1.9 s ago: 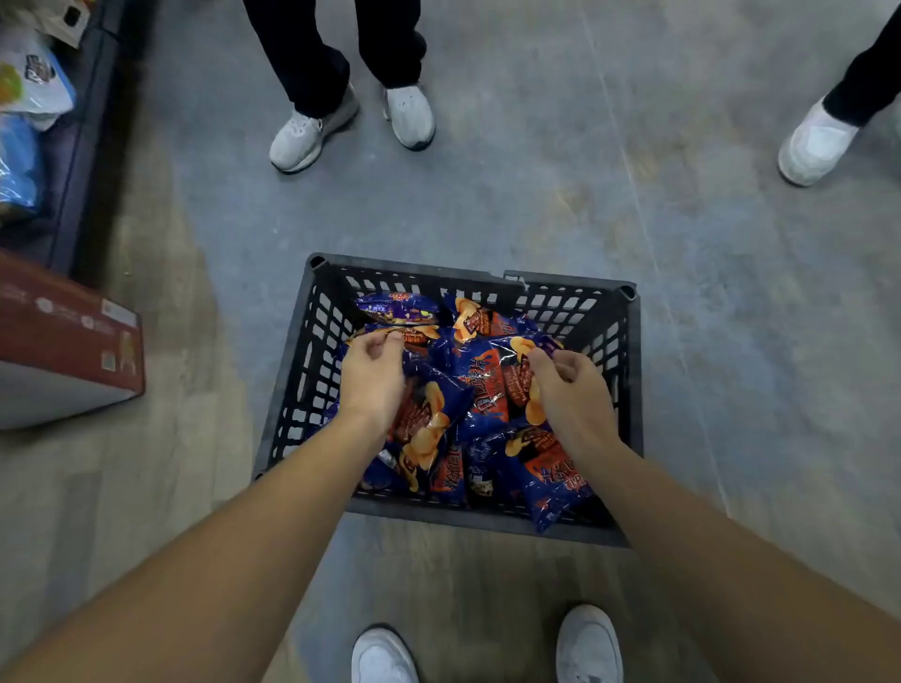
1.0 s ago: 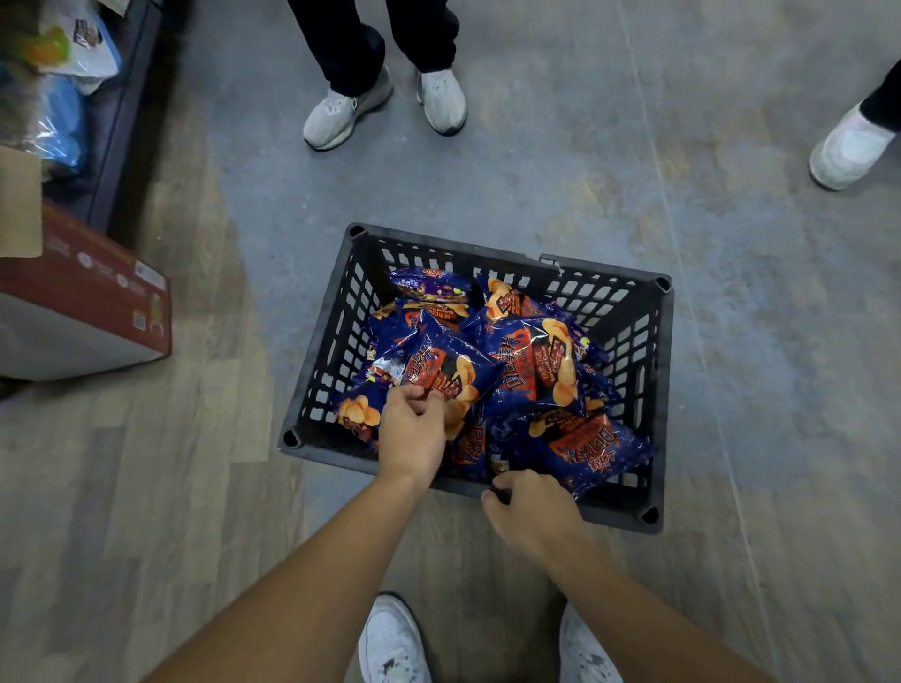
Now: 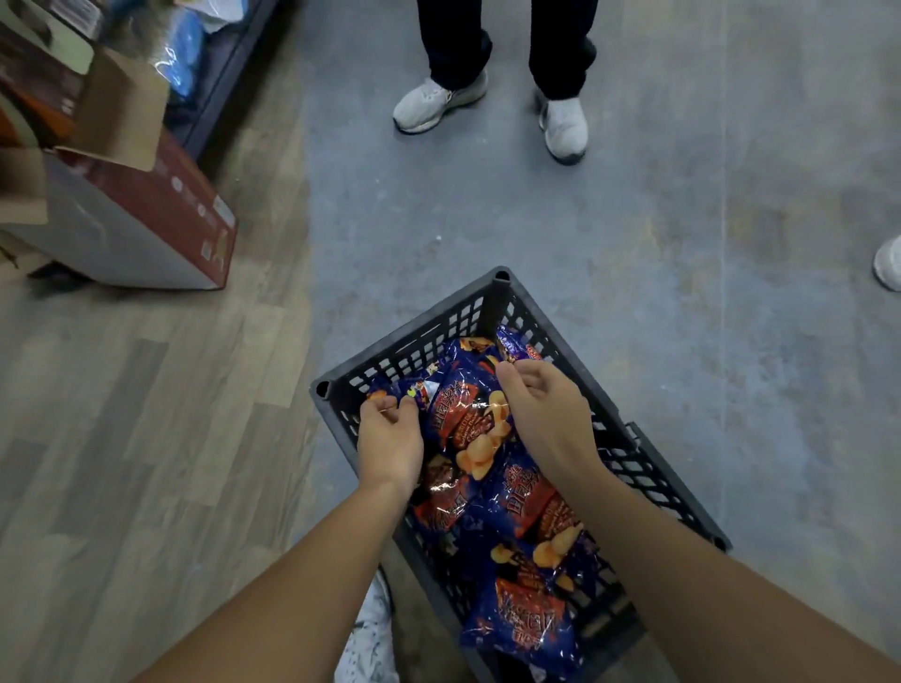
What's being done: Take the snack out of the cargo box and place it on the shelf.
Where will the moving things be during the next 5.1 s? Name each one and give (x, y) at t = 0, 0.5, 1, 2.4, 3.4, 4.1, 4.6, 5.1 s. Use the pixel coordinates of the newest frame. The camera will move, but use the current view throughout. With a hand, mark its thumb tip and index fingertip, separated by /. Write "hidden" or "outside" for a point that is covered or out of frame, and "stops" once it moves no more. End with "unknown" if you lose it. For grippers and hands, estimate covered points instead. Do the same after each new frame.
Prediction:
left hand: (405, 392)/(398, 398) (373, 407)/(358, 416) (384, 475)/(381, 486) unknown
right hand: (502, 363)/(510, 361) (522, 342)/(541, 335) (571, 378)/(576, 383) unknown

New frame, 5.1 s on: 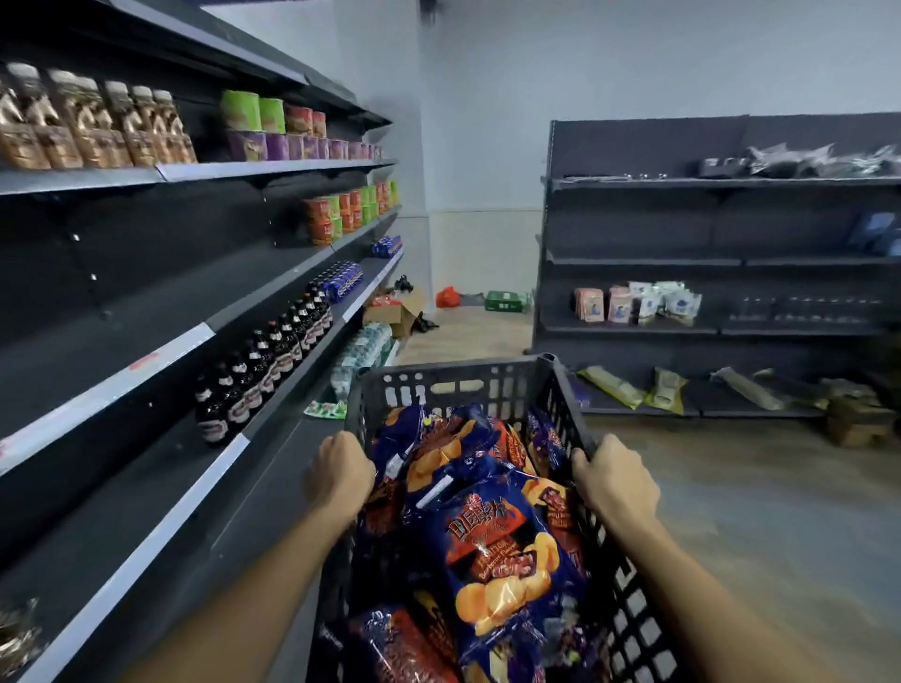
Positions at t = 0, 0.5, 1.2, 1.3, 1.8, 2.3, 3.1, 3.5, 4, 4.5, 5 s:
black plastic crate: (486, 528) (423, 378) (421, 316) (423, 310) (415, 305) (412, 322) (412, 360) (411, 362) (413, 366) (411, 344) (411, 344)
left hand: (353, 456)/(351, 459) (344, 335)/(345, 337) (370, 280)/(369, 280) (372, 278)/(370, 278) (374, 276)/(372, 277) (382, 291)/(377, 289) (385, 330)/(380, 329) (385, 332)/(379, 331) (394, 330)/(387, 327) (410, 329)/(409, 321) (405, 335)/(406, 321)
right hand: (582, 447)/(600, 463) (479, 325)/(491, 334) (463, 282)/(470, 288) (461, 276)/(468, 281) (447, 273)/(453, 279) (443, 297)/(446, 303) (439, 334)/(442, 339) (438, 336)/(441, 340) (434, 337)/(440, 341) (408, 317)/(416, 320) (406, 318)/(417, 318)

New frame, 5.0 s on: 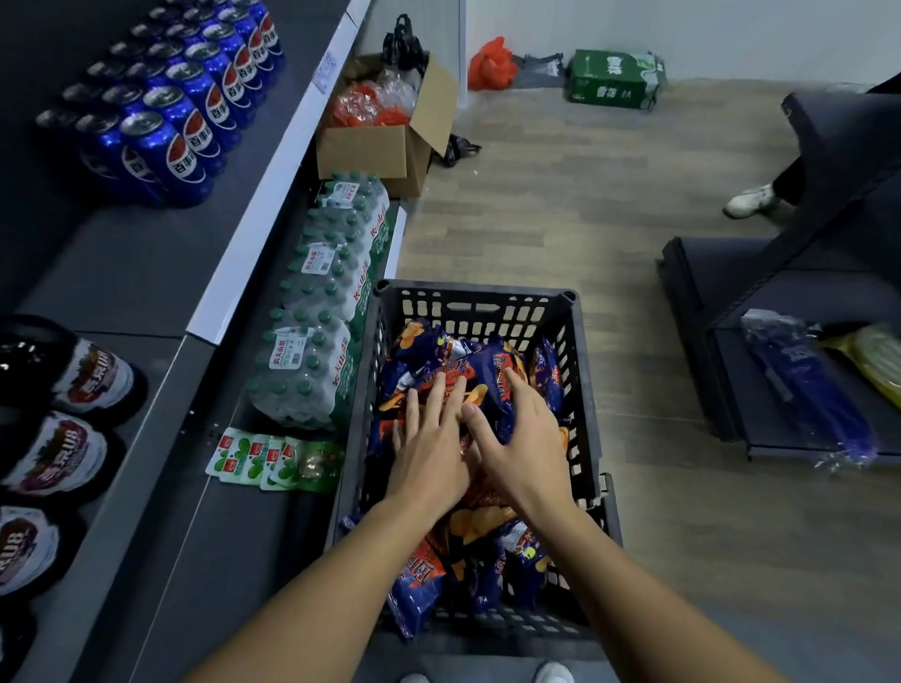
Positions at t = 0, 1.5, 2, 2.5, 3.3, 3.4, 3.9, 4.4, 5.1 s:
blue chip bag: (458, 380) (458, 380) (458, 398) (402, 390) (410, 402) (412, 403) (298, 299) hidden hidden
blue chip bag: (481, 493) (481, 493) (465, 498) (454, 508) (507, 530) (511, 521) (497, 395) hidden hidden
left hand: (460, 448)/(459, 372) (501, 372)/(479, 326) (478, 397)/(448, 347) (413, 374)/(378, 342) (424, 391)/(394, 356) (425, 391)/(394, 356) (343, 261)/(291, 219) unknown
right hand: (469, 402)/(510, 363) (489, 422)/(518, 390) (482, 466)/(496, 456) (423, 479)/(437, 452) (457, 515)/(478, 459) (466, 505)/(480, 463) (423, 329)/(482, 328) unknown

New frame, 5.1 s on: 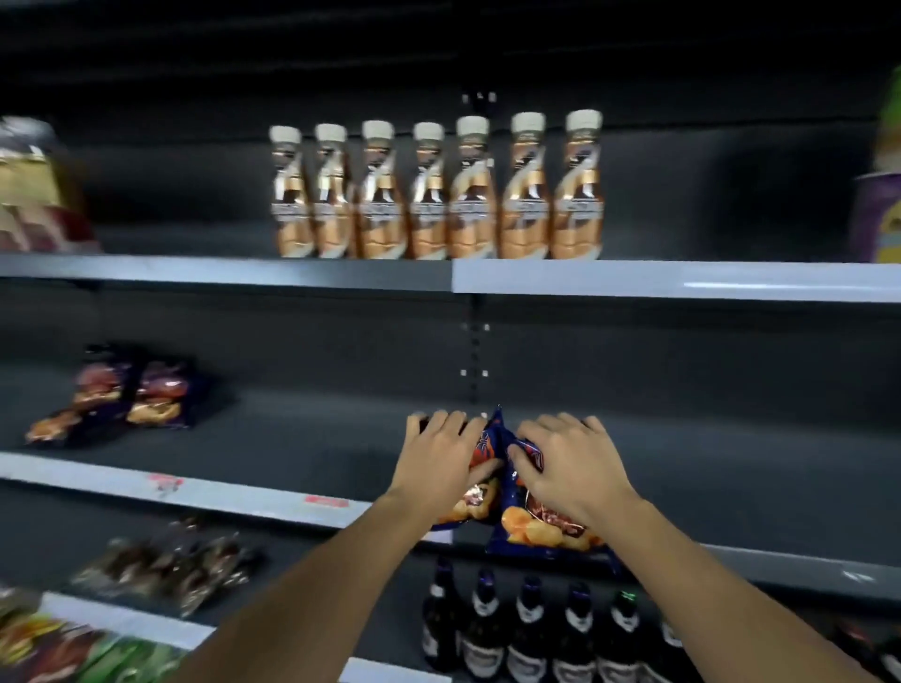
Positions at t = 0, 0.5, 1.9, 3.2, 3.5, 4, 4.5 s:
blue chip bag: (473, 476) (178, 468) (67, 395) (82, 398) (96, 400) (112, 396) (108, 403)
blue chip bag: (546, 504) (165, 464) (22, 370) outside stops
left hand: (497, 461)/(476, 430) (199, 447)/(187, 429) (93, 382)/(95, 366) (107, 390)/(107, 370) (120, 393)/(121, 376) (127, 395)/(135, 377) (105, 406)/(113, 369)
right hand: (514, 446)/(517, 446) (214, 428)/(233, 432) (141, 381)/(159, 384) (158, 384)/(199, 366) (157, 379)/(210, 375) (106, 402)/(125, 393) (128, 418)/(185, 395)

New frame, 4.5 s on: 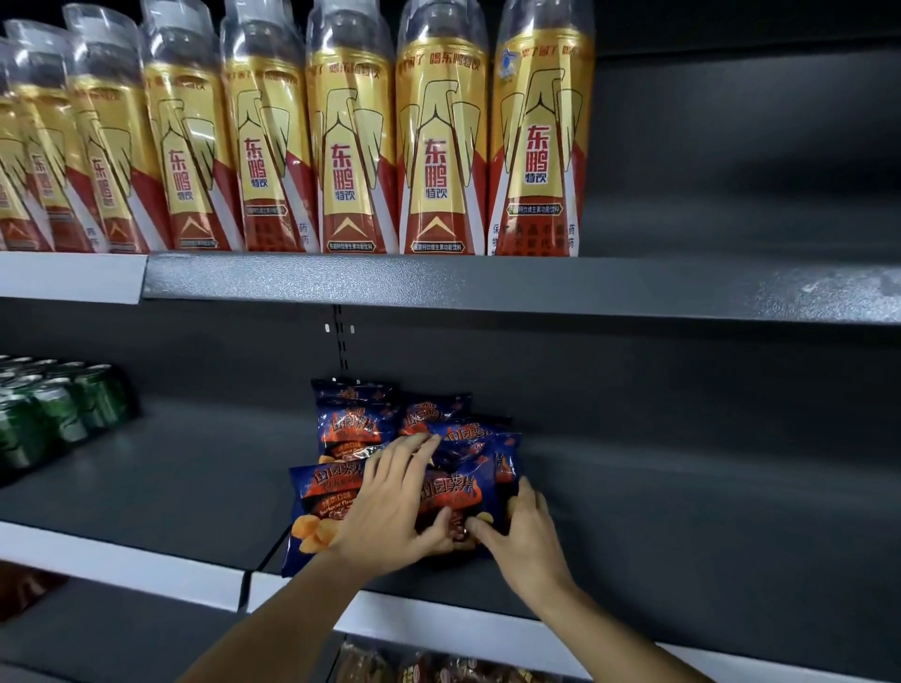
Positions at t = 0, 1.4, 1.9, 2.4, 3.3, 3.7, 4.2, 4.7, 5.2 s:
blue chip bag: (453, 500) (430, 503) stops
left hand: (449, 505)/(437, 437) (409, 498)/(396, 432) (608, 514)/(603, 470) unknown
right hand: (467, 517)/(518, 468) (438, 501)/(509, 442) (626, 527)/(643, 493) unknown

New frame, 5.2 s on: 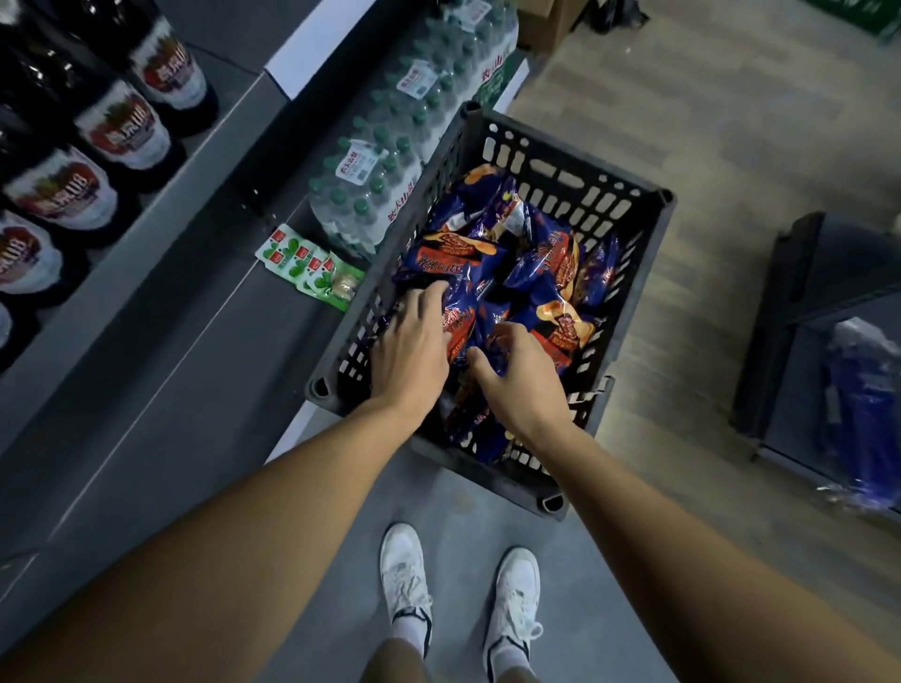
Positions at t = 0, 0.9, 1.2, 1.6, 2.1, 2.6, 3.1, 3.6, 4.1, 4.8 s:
blue chip bag: (443, 327) (444, 319) (431, 317) (428, 290) outside hidden hidden hidden hidden hidden
blue chip bag: (552, 332) (517, 346) (503, 338) (516, 287) (499, 17) hidden hidden hidden hidden hidden
left hand: (447, 331)/(439, 281) (457, 312)/(433, 289) (426, 292)/(415, 270) (427, 242)/(423, 223) outside unknown
right hand: (469, 346)/(495, 327) (509, 318)/(533, 314) (503, 279)/(528, 262) (533, 192)/(543, 189) outside unknown

